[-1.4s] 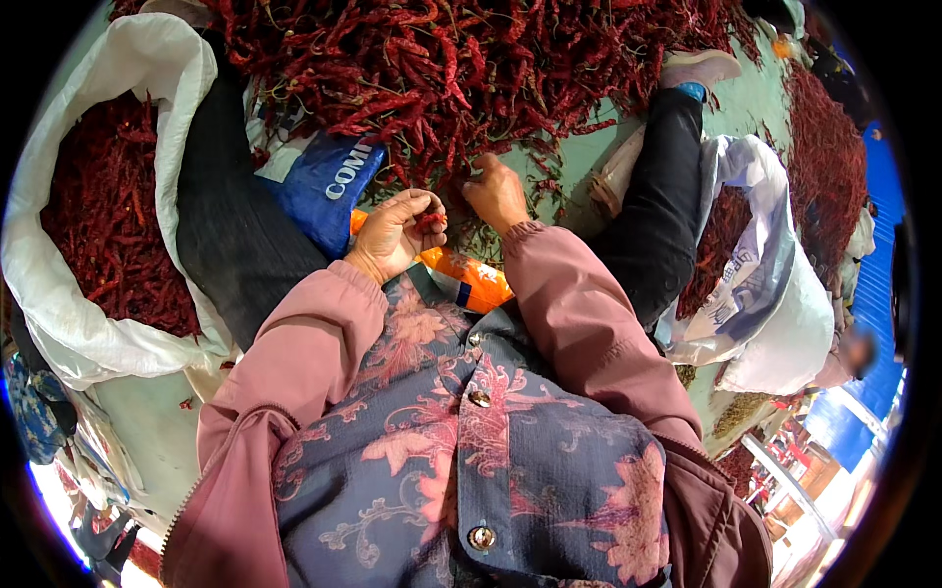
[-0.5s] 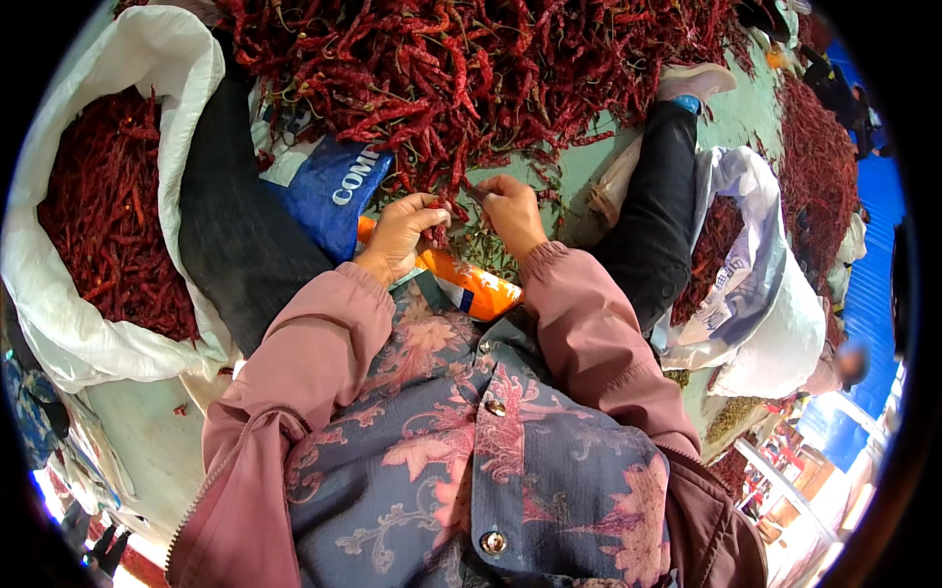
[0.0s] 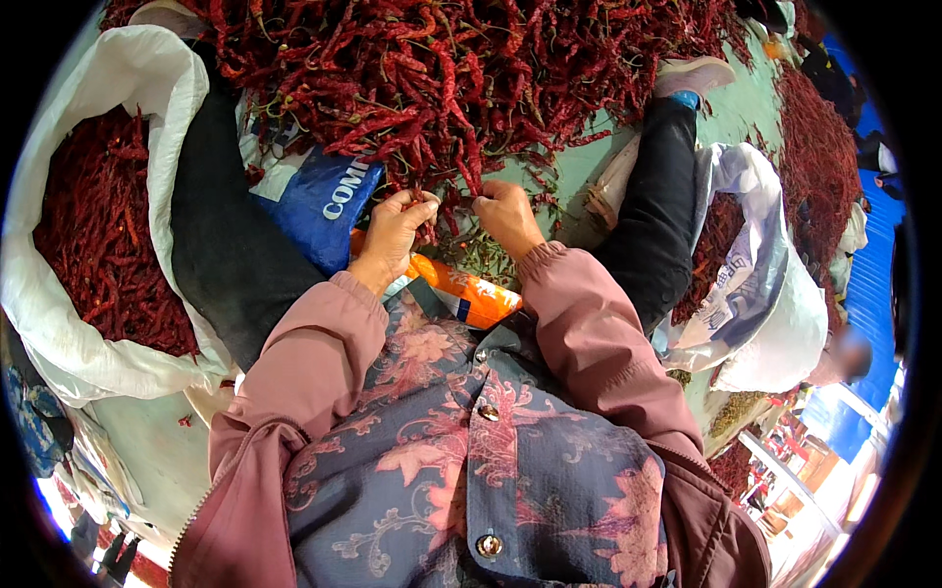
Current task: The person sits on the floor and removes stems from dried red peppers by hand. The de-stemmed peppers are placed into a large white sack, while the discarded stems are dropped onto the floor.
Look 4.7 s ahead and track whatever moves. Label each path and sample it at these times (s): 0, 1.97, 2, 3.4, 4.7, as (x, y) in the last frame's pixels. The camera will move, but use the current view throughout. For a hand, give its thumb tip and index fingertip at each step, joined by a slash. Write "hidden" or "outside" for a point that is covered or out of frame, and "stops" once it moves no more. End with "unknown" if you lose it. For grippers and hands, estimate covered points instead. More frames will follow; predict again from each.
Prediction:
bunch of dried red peppers: (424, 218) (455, 233) (456, 232) (389, 222) (443, 237)
left hand: (433, 206)/(435, 200) (446, 230)/(444, 229) (459, 231)/(458, 233) (382, 223)/(388, 207) (454, 237)/(456, 234)
right hand: (478, 202)/(480, 200) (475, 246)/(472, 237) (474, 248)/(469, 239) (464, 203)/(466, 191) (471, 234)/(464, 228)

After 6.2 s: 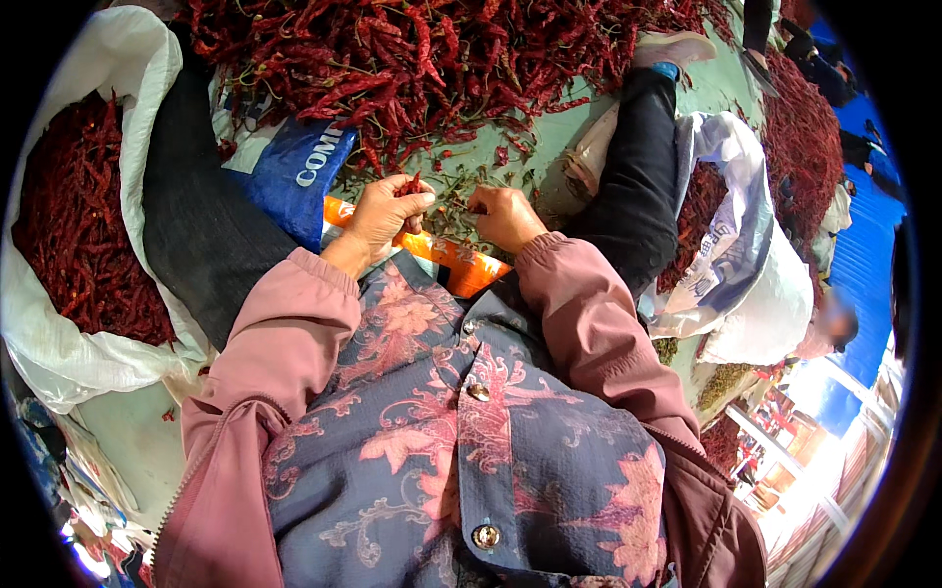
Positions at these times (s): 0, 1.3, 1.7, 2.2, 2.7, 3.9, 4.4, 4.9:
bunch of dried red peppers: (412, 200) (408, 202) (410, 197) (398, 198) (405, 198) (438, 202) (465, 223) (379, 206)
left hand: (432, 196)/(433, 192) (422, 191)/(426, 189) (424, 196)/(429, 186) (415, 198)/(413, 194) (422, 198)/(421, 195) (454, 208)/(449, 211) (477, 232)/(477, 224) (392, 204)/(389, 207)
right hand: (480, 218)/(475, 205) (483, 192)/(478, 192) (710, 245)/(715, 229) (527, 156)/(526, 141) (526, 135)/(531, 124) (474, 239)/(471, 228) (695, 231)/(697, 216) (491, 173)/(485, 157)

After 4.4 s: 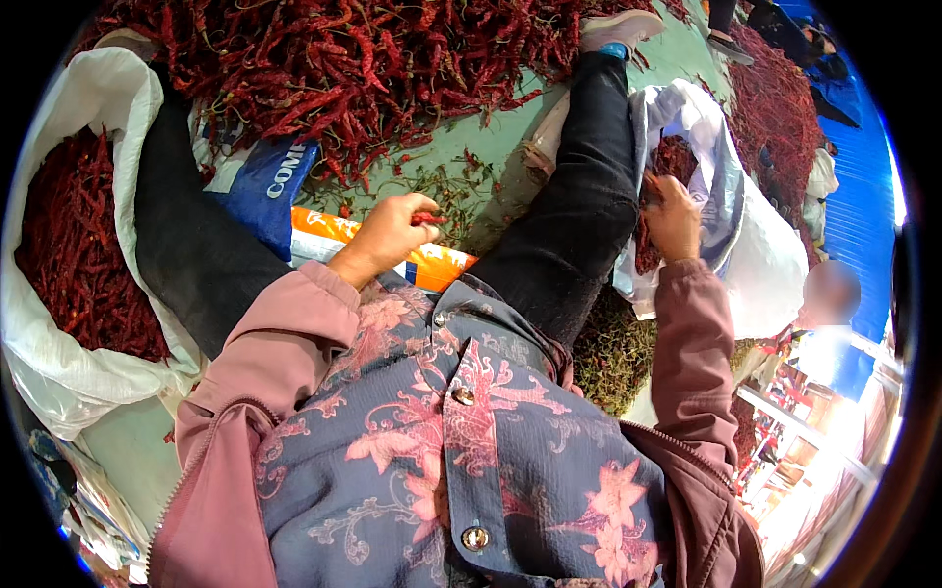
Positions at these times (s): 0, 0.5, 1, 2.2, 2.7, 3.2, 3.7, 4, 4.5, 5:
bunch of dried red peppers: (425, 218) (345, 210) (349, 203) (381, 213) (403, 225) (392, 212) (377, 194) (376, 200) (499, 254) (342, 220)
left hand: (436, 224)/(437, 217) (356, 208)/(355, 210) (368, 202)/(366, 205) (388, 217)/(386, 218) (403, 234)/(407, 231) (393, 215)/(396, 212) (394, 195)/(395, 193) (393, 201)/(394, 208) (496, 253)/(494, 249) (356, 225)/(354, 224)
right hand: (659, 198)/(659, 182) (449, 171)/(442, 157) (427, 178)/(425, 161) (412, 206)/(402, 199) (434, 187)/(435, 177) (418, 163)/(419, 154) (411, 170)/(405, 165) (407, 189)/(401, 174) (524, 200)/(522, 182) (634, 192)/(625, 176)

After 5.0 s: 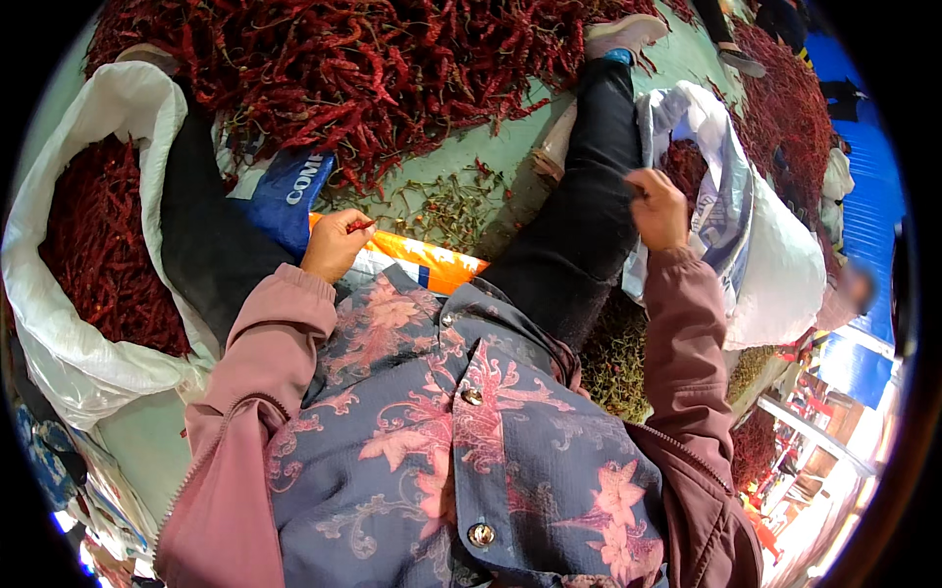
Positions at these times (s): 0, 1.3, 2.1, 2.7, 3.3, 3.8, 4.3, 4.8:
bunch of dried red peppers: (359, 225) (350, 227) (351, 233) (345, 244) (339, 231) (373, 177) (401, 190) (372, 209)
left hand: (372, 229)/(371, 229) (366, 226)/(366, 229) (367, 234)/(366, 235) (360, 249)/(358, 249) (354, 234)/(355, 234) (393, 180)/(395, 178) (424, 186)/(424, 181) (387, 195)/(379, 192)
right hand: (642, 195)/(632, 178) (491, 212)/(486, 204) (496, 121)/(508, 96) (446, 116)/(464, 94) (452, 189)/(452, 151) (492, 168)/(496, 133) (437, 220)/(421, 188) (462, 159)/(466, 154)

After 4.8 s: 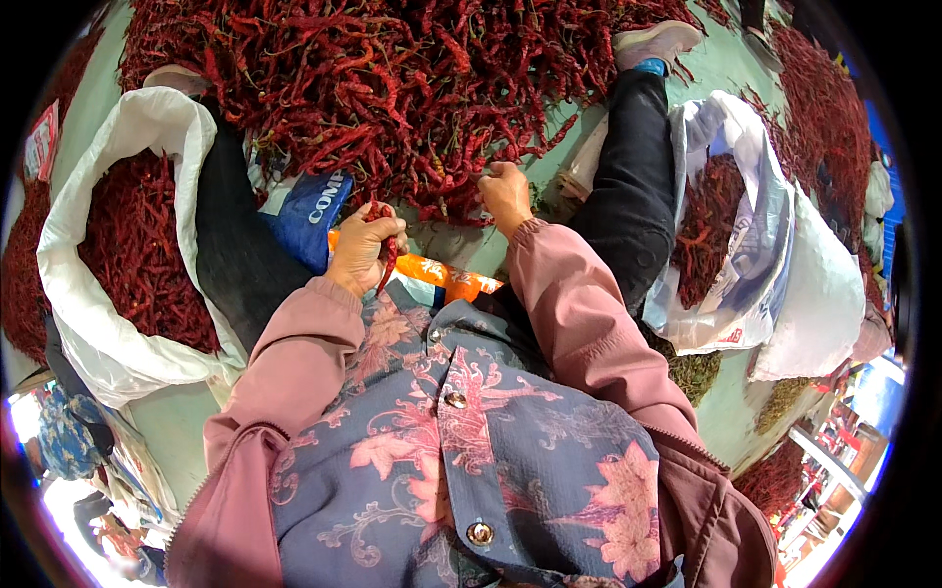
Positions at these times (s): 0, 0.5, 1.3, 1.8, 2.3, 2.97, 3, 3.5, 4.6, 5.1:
bunch of dried red peppers: (384, 232) (408, 215) (427, 251) (393, 239) (410, 228) (407, 247) (407, 249) (413, 259) (431, 277) (376, 241)
left hand: (399, 219)/(391, 216) (427, 202)/(429, 200) (449, 243)/(450, 245) (408, 224)/(404, 219) (424, 211)/(422, 208) (429, 245)/(427, 232) (429, 244)/(426, 232) (436, 256)/(432, 246) (428, 268)/(436, 256) (379, 242)/(380, 234)
right hand: (482, 177)/(489, 172) (466, 208)/(463, 194) (463, 233)/(463, 223) (452, 195)/(443, 181) (443, 227)/(442, 204) (460, 212)/(455, 210) (458, 211)/(453, 211) (471, 238)/(465, 234) (453, 241)/(447, 242) (481, 247)/(485, 236)

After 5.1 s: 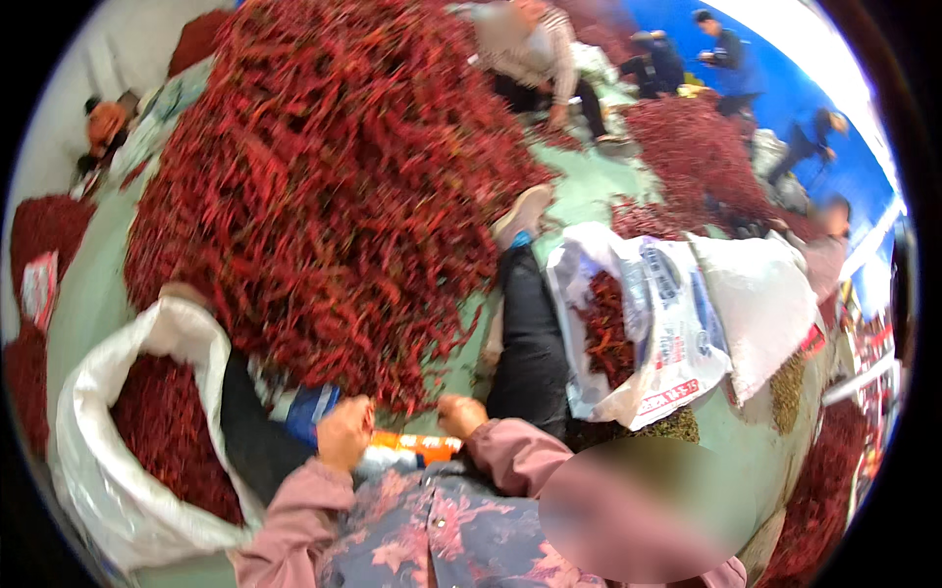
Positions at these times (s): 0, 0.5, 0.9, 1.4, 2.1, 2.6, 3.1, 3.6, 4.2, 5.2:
orange-red dried pepper: hidden hidden hidden hidden (406, 410) (406, 415) (473, 395) hidden hidden hidden
left hand: (369, 418)/(369, 412) (183, 396)/(171, 373) (263, 405)/(258, 387) (382, 414)/(381, 408) (393, 396)/(391, 397) (385, 403)/(381, 403) (383, 402)/(375, 400) (383, 392)/(380, 401) (411, 421)/(407, 430) (396, 401)/(388, 401)
right hand: (442, 418)/(443, 410) (455, 423)/(453, 416) (442, 411)/(440, 402) (416, 406)/(420, 396) (434, 427)/(429, 419) (441, 424)/(436, 418) (497, 404)/(503, 397) (564, 368)/(557, 359) (420, 406)/(410, 401) (565, 381)/(564, 366)

